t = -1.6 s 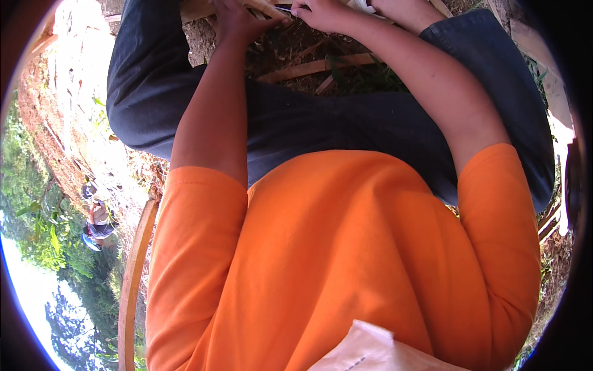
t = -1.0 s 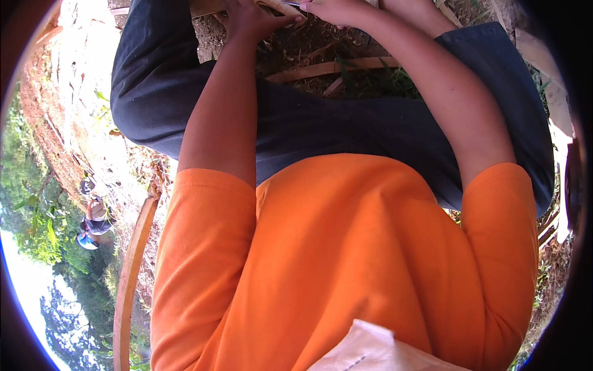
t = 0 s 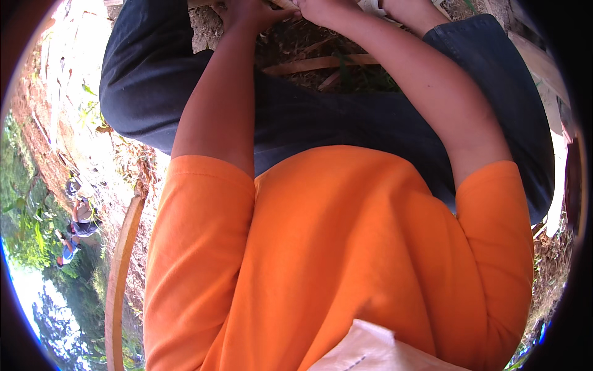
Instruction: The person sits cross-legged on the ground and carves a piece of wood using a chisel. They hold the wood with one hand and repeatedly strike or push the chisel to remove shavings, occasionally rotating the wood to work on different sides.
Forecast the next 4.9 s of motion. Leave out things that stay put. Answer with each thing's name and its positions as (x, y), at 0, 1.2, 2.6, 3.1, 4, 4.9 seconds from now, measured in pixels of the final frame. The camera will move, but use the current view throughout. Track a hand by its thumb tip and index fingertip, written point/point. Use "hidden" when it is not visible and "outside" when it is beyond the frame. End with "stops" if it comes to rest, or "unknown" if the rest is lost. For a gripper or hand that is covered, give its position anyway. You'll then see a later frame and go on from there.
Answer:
blue-handled chisel: hidden outside (324, 22) outside (319, 15) (335, 5)
pale piece of wood: (283, 5) (281, 2) (278, 2) (278, 0) outside outside
left hand: (285, 7)/outside (297, 13)/outside stops
right hand: outside/(302, 1) outside outside outside outside (335, 13)/outside

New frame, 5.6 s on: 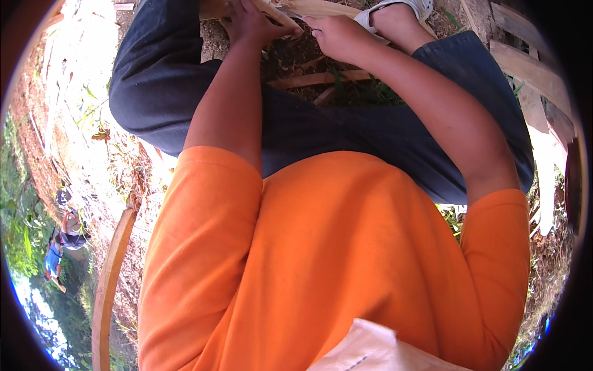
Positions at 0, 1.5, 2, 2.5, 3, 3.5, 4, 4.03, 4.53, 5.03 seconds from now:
blue-handled chisel: (317, 30) (317, 30) (320, 22) (312, 24) (317, 21) (332, 22) (330, 21) (330, 21) (325, 25) (305, 38)
right hand: (315, 31)/(301, 17) (309, 34)/(300, 19) (309, 26)/(302, 14) (304, 20)/(301, 17) (309, 20)/(301, 15) (313, 12)/(308, 8) (306, 11)/(305, 8) (306, 11)/(305, 8) (305, 14)/(302, 13) (294, 31)/(296, 31)

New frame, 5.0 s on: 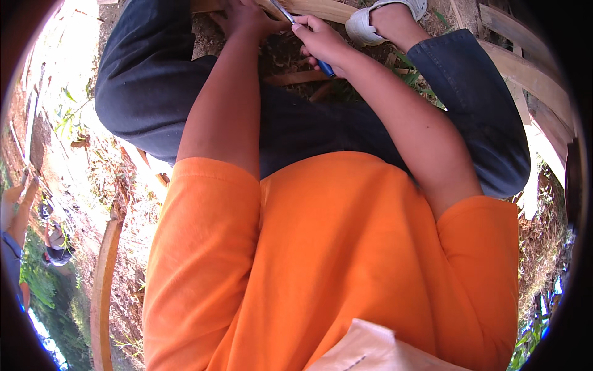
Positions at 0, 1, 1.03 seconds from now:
blue-handled chisel: (302, 33) (348, 15) (349, 14)
pale piece of wood: (271, 9) (287, 15) (287, 14)
right hand: (292, 26)/(292, 26) (301, 16)/(313, 20) (300, 15)/(313, 19)

